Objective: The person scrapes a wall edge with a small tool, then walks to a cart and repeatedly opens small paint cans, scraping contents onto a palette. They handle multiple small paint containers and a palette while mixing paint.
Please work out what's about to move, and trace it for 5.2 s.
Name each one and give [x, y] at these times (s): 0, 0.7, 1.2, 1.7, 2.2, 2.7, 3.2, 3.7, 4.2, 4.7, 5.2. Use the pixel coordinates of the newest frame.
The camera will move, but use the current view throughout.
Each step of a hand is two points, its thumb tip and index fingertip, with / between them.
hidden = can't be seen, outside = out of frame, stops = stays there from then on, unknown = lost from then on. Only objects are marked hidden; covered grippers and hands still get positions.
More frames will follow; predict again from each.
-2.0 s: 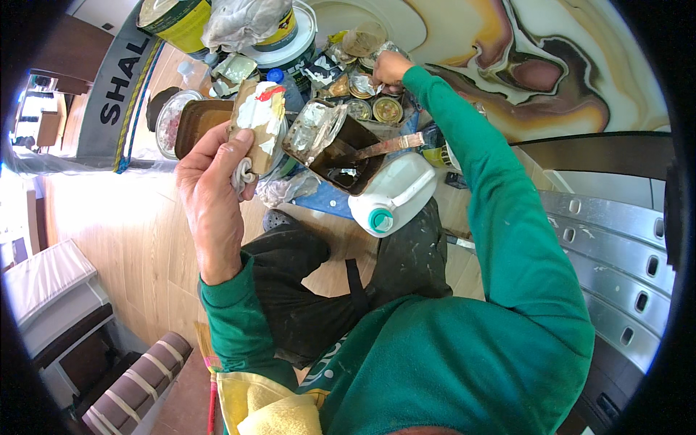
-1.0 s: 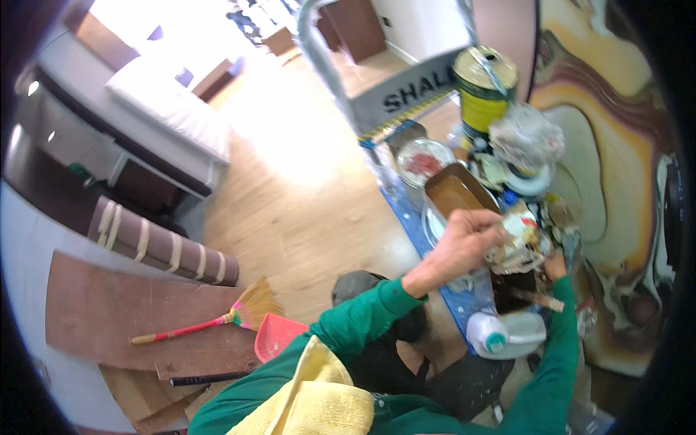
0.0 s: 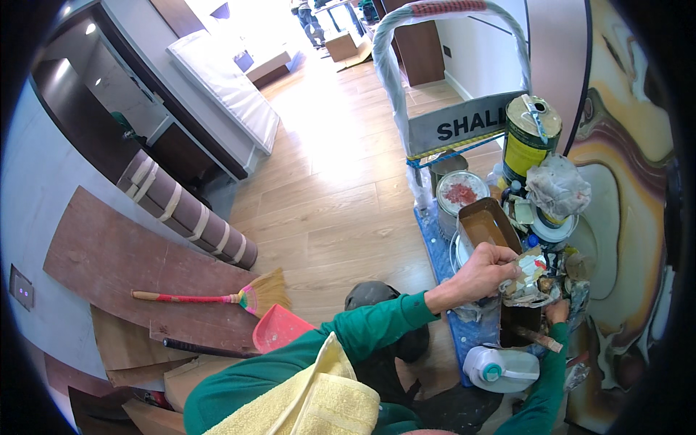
paint-smeared cardboard palette: [526, 274] [527, 272] [526, 271] [528, 268] [523, 260] [524, 261] stops
small paint scraper: hidden hidden hidden hidden hidden hidden [551, 334] [558, 318] [562, 317] [560, 313] [541, 305]
small grey paint can lid: hidden hidden hidden hidden hidden [551, 301] [565, 306] [565, 306] [565, 306] hidden hidden
left hand: [520, 269]/[521, 272] [520, 267]/[522, 270] [521, 264]/[523, 267] [516, 263]/[519, 262] [518, 254]/[517, 254] [519, 257]/[518, 254] [516, 259]/[516, 258] [521, 262]/[521, 264] [521, 263]/[522, 268] [520, 263]/[521, 266] [518, 264]/[519, 262]
right hand: [548, 303]/[551, 303] [544, 306]/[553, 295] [538, 310]/[547, 300] [536, 312]/[548, 281] [531, 312]/[539, 299] [543, 312]/[541, 311] [553, 325]/[555, 325] [563, 310]/[562, 306] [567, 310]/[569, 305] [562, 315]/[566, 308] [546, 308]/[549, 303]

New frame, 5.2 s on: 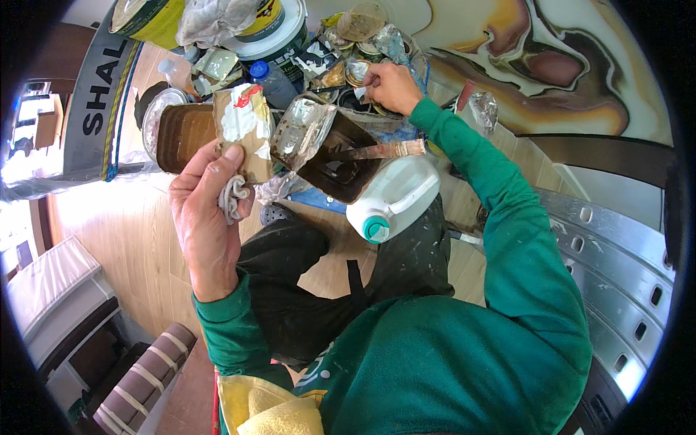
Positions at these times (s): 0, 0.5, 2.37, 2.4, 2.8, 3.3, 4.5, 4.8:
small crumpled white rag: [232, 198] [228, 199] [224, 200] [224, 200] [242, 185] [245, 176] stops
small paint scraper: [361, 94] [354, 95] [359, 93] [358, 93] hidden hidden [374, 81] [369, 88]
left hand: [230, 150]/[235, 138] [224, 150]/[230, 142] [218, 150]/[226, 143] [218, 151]/[226, 143] [232, 147]/[246, 135] [235, 138]/[250, 131] stops

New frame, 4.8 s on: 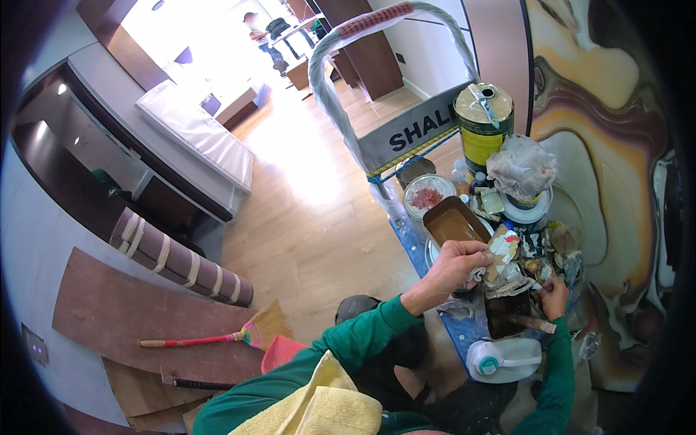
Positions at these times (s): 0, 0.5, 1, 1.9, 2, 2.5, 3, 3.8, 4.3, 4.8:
paint-smeared cardboard palette: [500, 251] [493, 255] [495, 259] [512, 257] [510, 257] [513, 258] [509, 257] [498, 241] [500, 246] [500, 247]
small paint scraper: [539, 287] [542, 285] [545, 284] [529, 265] [525, 267] [520, 277] [527, 276] [523, 259] [528, 263] [555, 265]
left hand: [490, 257]/[495, 259] [478, 261]/[481, 260] [487, 260]/[489, 262] [504, 260]/[505, 265] [503, 257]/[506, 263] [498, 260]/[503, 262] [497, 254]/[500, 261] [489, 244]/[495, 245] [490, 248]/[497, 250] [489, 249]/[494, 251]
right hand: [542, 291]/[546, 288] [540, 289]/[544, 283] [547, 287]/[551, 285] [540, 275]/[546, 268] [537, 277]/[541, 271] [529, 288]/[528, 287] [532, 293]/[532, 293] [534, 261]/[540, 257] [537, 261]/[542, 259] [563, 272]/[567, 266]

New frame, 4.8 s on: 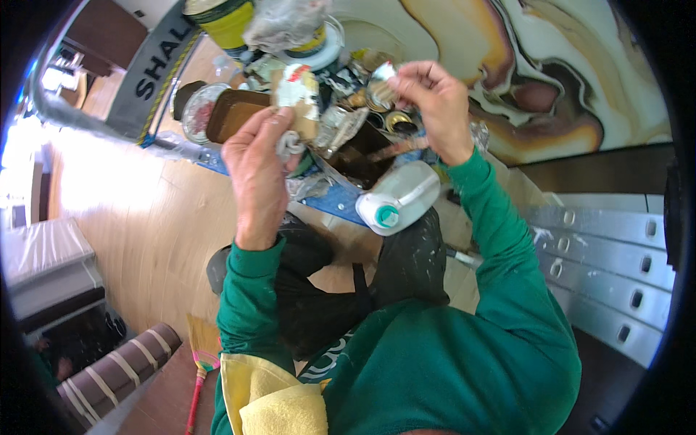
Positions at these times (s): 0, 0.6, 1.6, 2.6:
paint-smeared cardboard palette: [296, 100] [284, 104] [276, 108] [278, 105]
small crumpled white rag: [289, 146] [272, 154] [264, 159] [266, 153]
small paint scraper: [383, 79] [420, 120] [420, 141] [390, 132]
left hand: [283, 110]/[293, 108] [269, 112]/[277, 111] [262, 118]/[267, 115] [264, 114]/[270, 113]
right hand: [398, 81]/[399, 74] [423, 113]/[421, 115] [416, 133]/[420, 138] [387, 125]/[377, 124]

